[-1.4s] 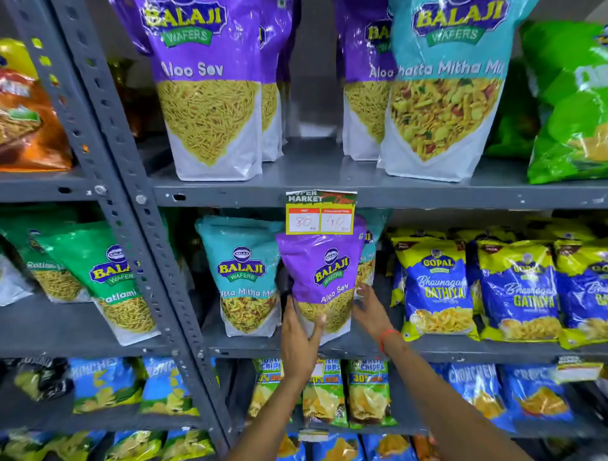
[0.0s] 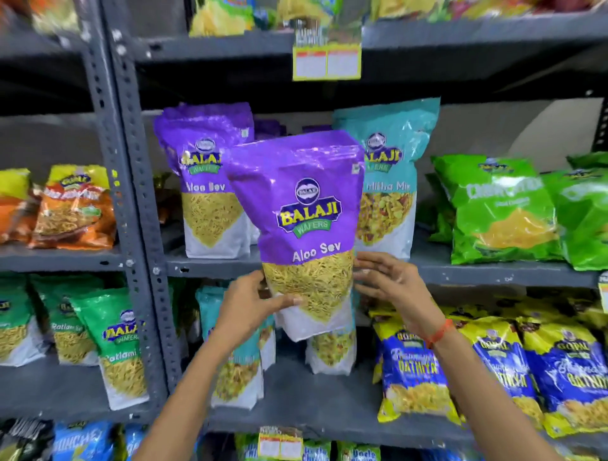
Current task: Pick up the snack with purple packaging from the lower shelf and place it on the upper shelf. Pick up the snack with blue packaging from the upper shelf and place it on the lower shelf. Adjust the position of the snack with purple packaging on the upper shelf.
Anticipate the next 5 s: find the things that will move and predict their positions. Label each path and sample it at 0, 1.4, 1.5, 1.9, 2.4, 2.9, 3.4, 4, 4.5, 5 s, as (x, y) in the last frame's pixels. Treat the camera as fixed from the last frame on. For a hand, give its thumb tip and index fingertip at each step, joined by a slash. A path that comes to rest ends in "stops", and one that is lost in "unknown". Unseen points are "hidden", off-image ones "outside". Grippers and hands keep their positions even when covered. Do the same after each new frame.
purple Balaji Aloo Sev pouch: (306, 235) (288, 183) stops
teal Balaji Khatta Mitha Mix pouch: (385, 183) (377, 182) (378, 183) (387, 186) (381, 230) (341, 337) (330, 355) (330, 350) (322, 343) (322, 343)
left hand: (303, 303)/(289, 286) (354, 209)/(338, 195) (359, 209)/(344, 210) (371, 211)/(360, 221) (361, 259)/(341, 262) (323, 378)/(309, 358) (321, 389)/(307, 375) (321, 385)/(303, 365) (301, 294)/(299, 281) (293, 202)/(271, 181)
right hand: (364, 275)/(356, 260) (384, 207)/(410, 191) (385, 210)/(417, 200) (395, 216)/(407, 210) (394, 264)/(395, 259) (342, 375)/(355, 350) (337, 387)/(356, 366) (335, 382)/(349, 356) (338, 297)/(336, 289) (324, 203)/(330, 194)

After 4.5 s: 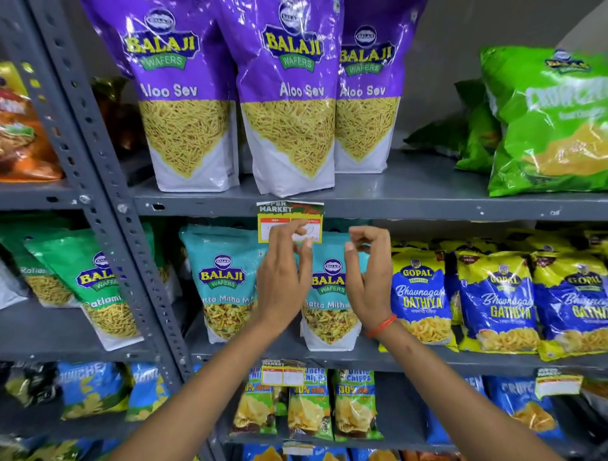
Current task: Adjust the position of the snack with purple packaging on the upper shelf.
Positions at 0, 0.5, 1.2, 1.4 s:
purple Balaji Aloo Sev pouch: (288, 90) (287, 84) (335, 90) (357, 90)
left hand: (308, 239)/(305, 223) (297, 117)/(263, 84) (334, 150)/(307, 141) (347, 154)/(328, 138)
right hand: (352, 242)/(351, 232) (338, 118)/(345, 106) (362, 140)/(362, 148) (379, 142)/(377, 153)

